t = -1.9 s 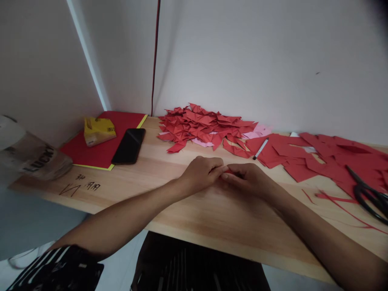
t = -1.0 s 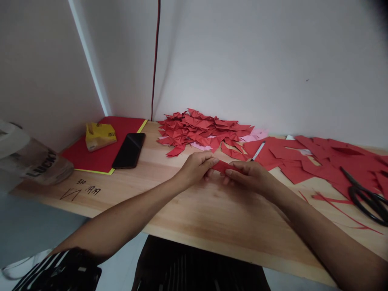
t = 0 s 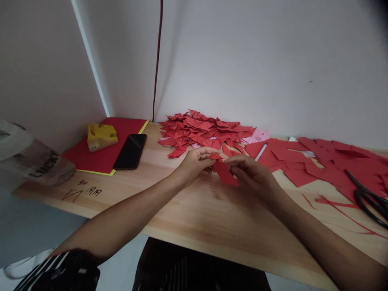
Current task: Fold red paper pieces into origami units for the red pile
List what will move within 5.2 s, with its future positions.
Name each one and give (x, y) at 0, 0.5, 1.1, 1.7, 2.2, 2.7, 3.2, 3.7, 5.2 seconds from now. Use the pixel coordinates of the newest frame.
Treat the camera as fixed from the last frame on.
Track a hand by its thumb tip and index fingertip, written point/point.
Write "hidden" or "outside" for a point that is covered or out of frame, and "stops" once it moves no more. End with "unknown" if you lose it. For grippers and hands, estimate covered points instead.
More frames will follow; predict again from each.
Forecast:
small folded red paper piece: (223, 170) (219, 164) (220, 163) (221, 164) (220, 165) (223, 168) (219, 167) (221, 163) (217, 164)
left hand: (219, 160)/(219, 153) (221, 158)/(219, 161) (223, 160)/(221, 161) (223, 163)/(222, 163) (223, 165)/(224, 162) (226, 167)/(225, 164) (224, 165)/(221, 166) (222, 159)/(219, 159) (226, 167)/(223, 164)
right hand: (233, 168)/(225, 164) (229, 174)/(223, 175) (227, 171)/(232, 174) (227, 171)/(233, 175) (228, 171)/(232, 176) (228, 170)/(232, 176) (226, 169)/(232, 175) (226, 169)/(228, 173) (229, 166)/(228, 172)

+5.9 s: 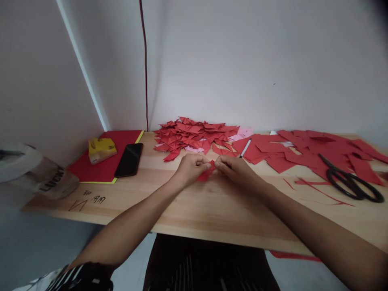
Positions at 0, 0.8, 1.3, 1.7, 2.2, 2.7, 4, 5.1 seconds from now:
small folded red paper piece: (208, 171) (213, 172) (220, 170) (221, 170) (222, 171) (222, 171) (223, 170) (226, 171)
left hand: (213, 166)/(212, 168) (216, 162)/(213, 166) (218, 158)/(215, 165) stops
right hand: (216, 163)/(221, 171) (219, 160)/(222, 166) (221, 159)/(223, 164) (220, 159)/(223, 164) (219, 161)/(222, 166) (219, 160)/(222, 167) (220, 160)/(227, 168) (225, 155)/(229, 164)

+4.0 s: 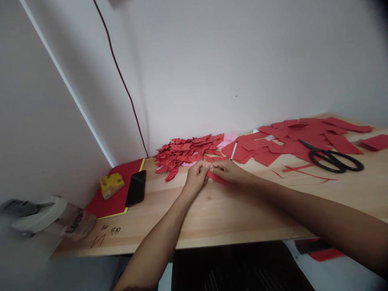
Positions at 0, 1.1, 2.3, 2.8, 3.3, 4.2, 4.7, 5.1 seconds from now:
small folded red paper piece: (215, 177) (217, 177) (208, 179) (207, 178) (207, 181) (208, 178) (211, 177) (211, 174)

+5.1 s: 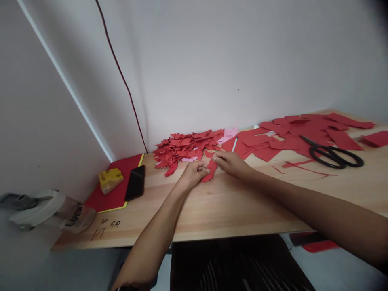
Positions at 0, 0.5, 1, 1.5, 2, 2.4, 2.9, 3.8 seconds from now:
small folded red paper piece: (211, 169) (206, 162) (204, 159) (203, 161) (203, 160) (200, 160) (200, 160) (205, 163)
left hand: (212, 170)/(209, 171) (203, 162)/(198, 158) (207, 163)/(204, 162) (201, 162)/(196, 163) (202, 163)/(200, 163) (203, 165)/(200, 163) (202, 164)/(199, 164) (209, 167)/(209, 164)
right hand: (214, 158)/(219, 164) (214, 163)/(207, 159) (213, 163)/(212, 163) (215, 162)/(213, 164) (212, 165)/(213, 166) (208, 167)/(207, 166) (209, 164)/(207, 163) (210, 162)/(212, 165)

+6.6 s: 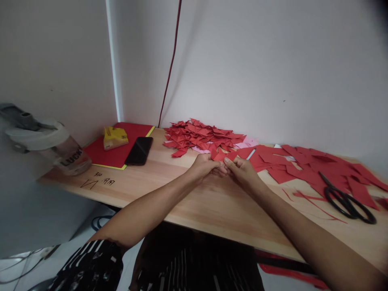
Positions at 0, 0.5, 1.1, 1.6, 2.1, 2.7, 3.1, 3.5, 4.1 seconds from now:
left hand: (224, 166)/(225, 167) (223, 166)/(225, 169) (227, 164)/(223, 169) (219, 168)/(225, 165) (229, 169)/(224, 166) (227, 160)/(222, 161) (226, 160)/(217, 161) (225, 159)/(213, 158) (229, 160)/(222, 161)

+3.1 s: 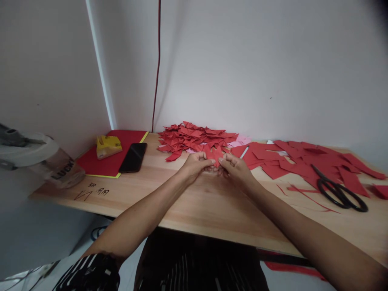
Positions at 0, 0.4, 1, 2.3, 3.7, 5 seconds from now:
left hand: (218, 161)/(210, 162) (217, 160)/(206, 159) (220, 161)/(214, 162) (217, 159)/(207, 166) stops
right hand: (218, 158)/(222, 167) (215, 160)/(218, 169) (211, 166)/(215, 170) (212, 165)/(217, 174) (212, 165)/(218, 176) (213, 164)/(219, 178)

